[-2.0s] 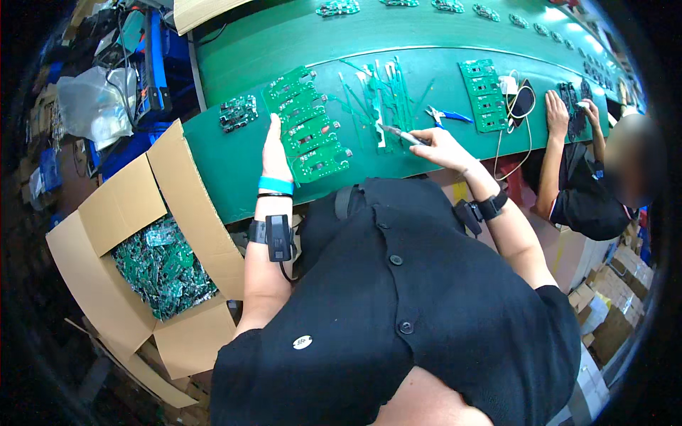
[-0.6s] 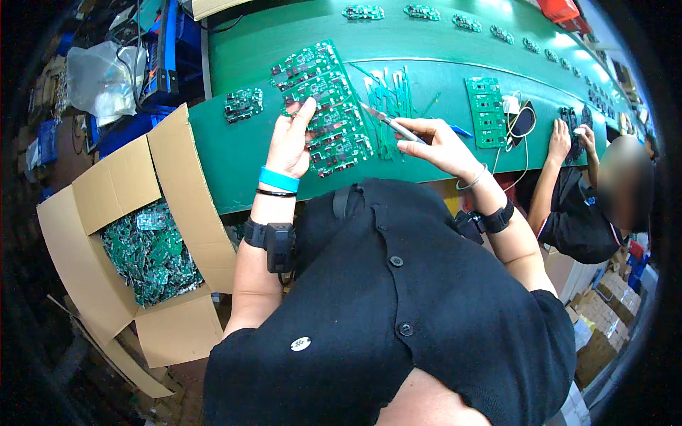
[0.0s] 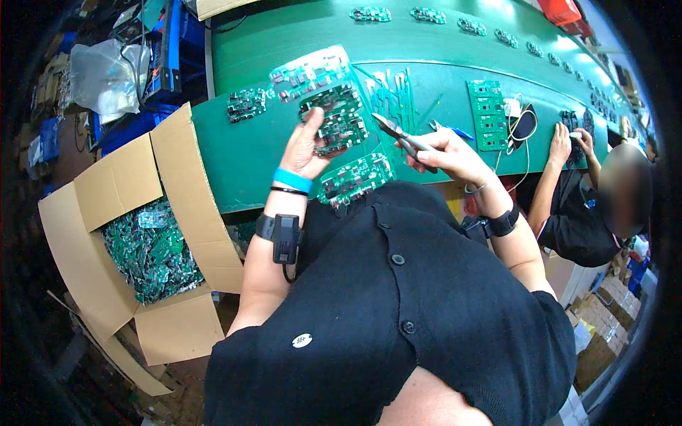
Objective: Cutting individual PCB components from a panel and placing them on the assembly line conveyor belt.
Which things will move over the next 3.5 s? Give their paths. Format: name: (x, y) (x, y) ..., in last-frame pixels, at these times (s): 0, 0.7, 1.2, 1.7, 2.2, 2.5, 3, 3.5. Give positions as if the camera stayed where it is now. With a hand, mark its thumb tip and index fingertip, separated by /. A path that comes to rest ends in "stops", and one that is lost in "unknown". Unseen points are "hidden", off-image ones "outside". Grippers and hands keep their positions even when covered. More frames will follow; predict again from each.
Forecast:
grey-handled pliers: (405, 140) (405, 118) (414, 125) (410, 151) (415, 160) (422, 157) (304, 160) (309, 160)
green PCB panel: (332, 121) (334, 112) (319, 127) (324, 162) (344, 156) (302, 157) (265, 162) (293, 135)
small green circuit board: (355, 178) (360, 192) (360, 192) (364, 151) (381, 151) (329, 141) (293, 135) (342, 117)
left hand: (307, 107)/(330, 102) (314, 91)/(329, 91) (302, 110)/(329, 106) (321, 144)/(329, 143) (334, 133)/(344, 133) (287, 140)/(303, 140) (245, 149)/(269, 140) (272, 112)/(297, 109)
right hand: (417, 157)/(402, 153) (411, 139)/(400, 117) (425, 138)/(412, 141) (416, 170)/(406, 152) (428, 172)/(409, 168) (426, 173)/(427, 161) (315, 167)/(301, 144) (352, 97)/(346, 90)

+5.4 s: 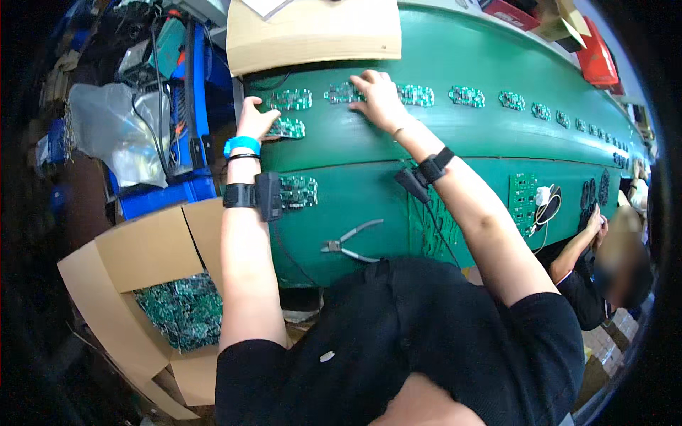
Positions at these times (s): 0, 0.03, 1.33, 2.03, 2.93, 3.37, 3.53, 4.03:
blue-handled cutters: (485, 231) (485, 231) (485, 231) (476, 218) (435, 260) stops
green PCB panel: hidden hidden (510, 190) (389, 248) (400, 294) (404, 300) stops
small green circuit board: (345, 94) (344, 95) (445, 221) stops
small green circuit board: (290, 100) (289, 101) (386, 221) stops
left hand: (280, 106)/(269, 100) (278, 110)/(267, 104) (359, 217)/(361, 211) (355, 218)/(380, 204) (365, 264)/(390, 237) (373, 272)/(391, 239) stops
right hand: (352, 104)/(352, 82) (353, 104)/(353, 81) (498, 208)/(530, 187) (467, 237)/(489, 208) (436, 260)/(446, 235) (439, 260)/(447, 234) stops

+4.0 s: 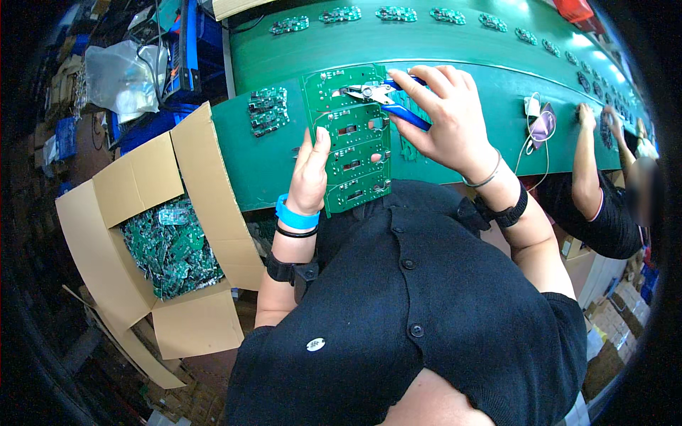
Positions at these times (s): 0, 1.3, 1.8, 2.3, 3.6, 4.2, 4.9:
blue-handled cutters: (388, 98) (407, 100) (406, 112) (384, 115) (422, 103) (392, 135) (390, 130)
green PCB panel: (350, 137) (320, 143) (331, 132) (343, 123) (335, 120) (337, 110) (330, 111)
left hand: (319, 122)/(345, 102) (267, 129)/(316, 104) (273, 120)/(327, 93) (295, 107)/(344, 88) (273, 108)/(331, 82) (284, 91)/(334, 72) (272, 96)/(328, 76)
right hand: (405, 115)/(395, 71) (410, 119)/(412, 85) (411, 131)/(409, 93) (393, 138)/(394, 91) (429, 127)/(432, 85) (406, 152)/(399, 111) (408, 150)/(397, 110)

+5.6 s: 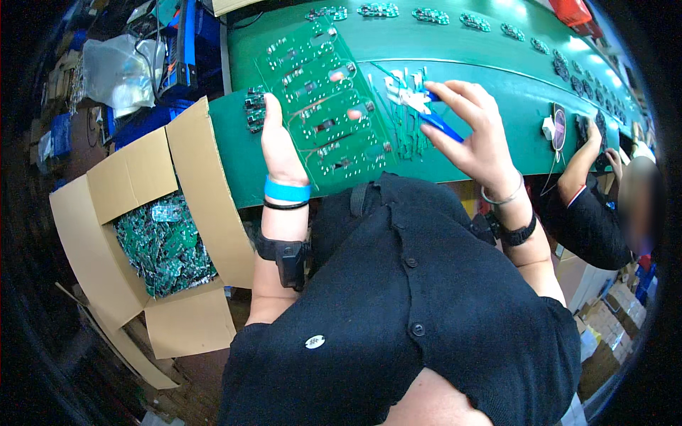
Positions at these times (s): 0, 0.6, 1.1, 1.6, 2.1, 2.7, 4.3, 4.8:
grey-handled pliers: hidden (343, 165) (343, 165) (343, 165) (343, 165) (343, 165) (427, 134) (428, 111)
blue-handled cutters: (426, 105) (389, 145) (386, 146) (411, 105) (463, 136) (482, 134) stops
green PCB panel: (322, 109) (319, 89) (315, 89) (337, 121) (347, 131) (266, 151) (355, 105) (364, 112)
left hand: (259, 93)/(320, 68) (264, 69)/(322, 49) (259, 74)/(313, 51) (292, 97)/(341, 78) (308, 102)/(361, 96) (223, 150)/(251, 131) (317, 82)/(359, 82) (325, 85)/(371, 89)
right hand: (430, 128)/(431, 86) (406, 158)/(398, 119) (407, 161)/(395, 126) (416, 125)/(415, 90) (452, 138)/(459, 116) (383, 140)/(385, 122) (436, 153)/(418, 138) (440, 130)/(413, 122)

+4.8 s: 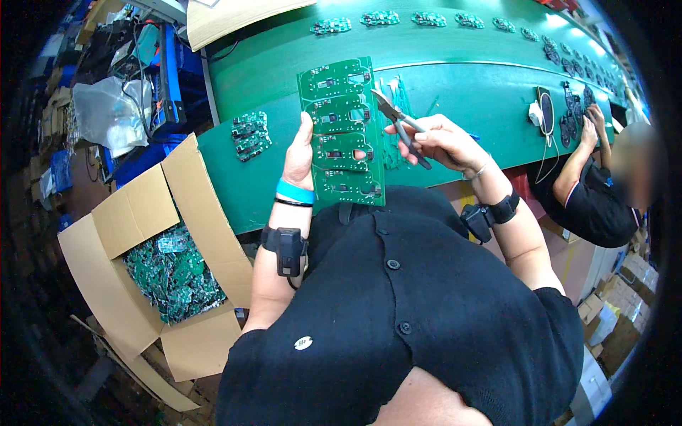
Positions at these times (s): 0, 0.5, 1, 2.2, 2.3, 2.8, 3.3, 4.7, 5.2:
grey-handled pliers: (402, 122) (412, 135) (404, 162) (306, 134) (348, 118) (387, 128) (385, 148) (410, 127) (405, 151)
green PCB panel: (342, 131) (327, 119) (331, 120) (312, 101) (316, 123) (319, 125) (325, 135) (302, 159) (324, 174)
small green circuit board: hidden hidden hidden hidden hidden hidden (348, 193) (356, 195) (354, 159)
left hand: (301, 110)/(347, 107) (290, 103)/(334, 98) (295, 107)/(332, 99) (284, 121)/(314, 109) (286, 116)/(306, 109) (304, 117)/(314, 109) (305, 123)/(328, 112) (286, 146)/(312, 138) (317, 153)/(317, 155)
right hand: (416, 139)/(391, 134) (423, 156)/(409, 144) (417, 177)/(396, 175) (336, 148)/(326, 117) (363, 143)/(355, 110) (395, 149)/(384, 129) (400, 160)/(385, 159) (418, 145)/(406, 140) (412, 171)/(404, 157)

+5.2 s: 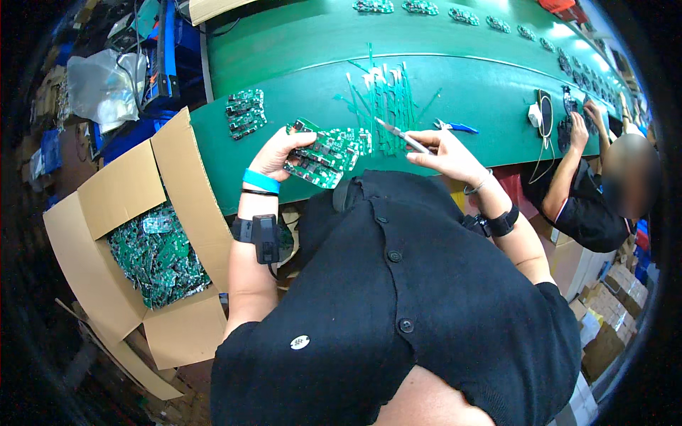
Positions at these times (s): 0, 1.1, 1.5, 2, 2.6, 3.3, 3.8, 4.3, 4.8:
grey-handled pliers: (405, 137) (315, 150) (298, 144) stops
green PCB panel: (320, 155) (271, 154) (259, 128) (249, 52) (256, 57) (248, 68) (248, 70) (251, 110) (247, 101)
small green circuit board: (353, 142) (289, 122) (279, 92) (324, 0) (299, 13) (278, 26) (285, 22) stops
small green circuit board: hidden hidden hidden hidden (254, 34) (235, 50) (234, 44) stops
left hand: (314, 133)/(314, 135) (252, 142)/(259, 129) (240, 115)/(249, 103) (238, 38)/(243, 40) (232, 35)/(247, 42) (231, 53)/(234, 56) (238, 55)/(225, 54) (247, 114)/(245, 104) (364, 110)/(365, 115)
right hand: (410, 158)/(403, 144) (338, 154)/(328, 137) (302, 95)/(303, 72) outside (277, 32)/(274, 27) (289, 40)/(284, 22) (310, 55)/(305, 48) (420, 126)/(434, 102) (377, 116)/(412, 82)

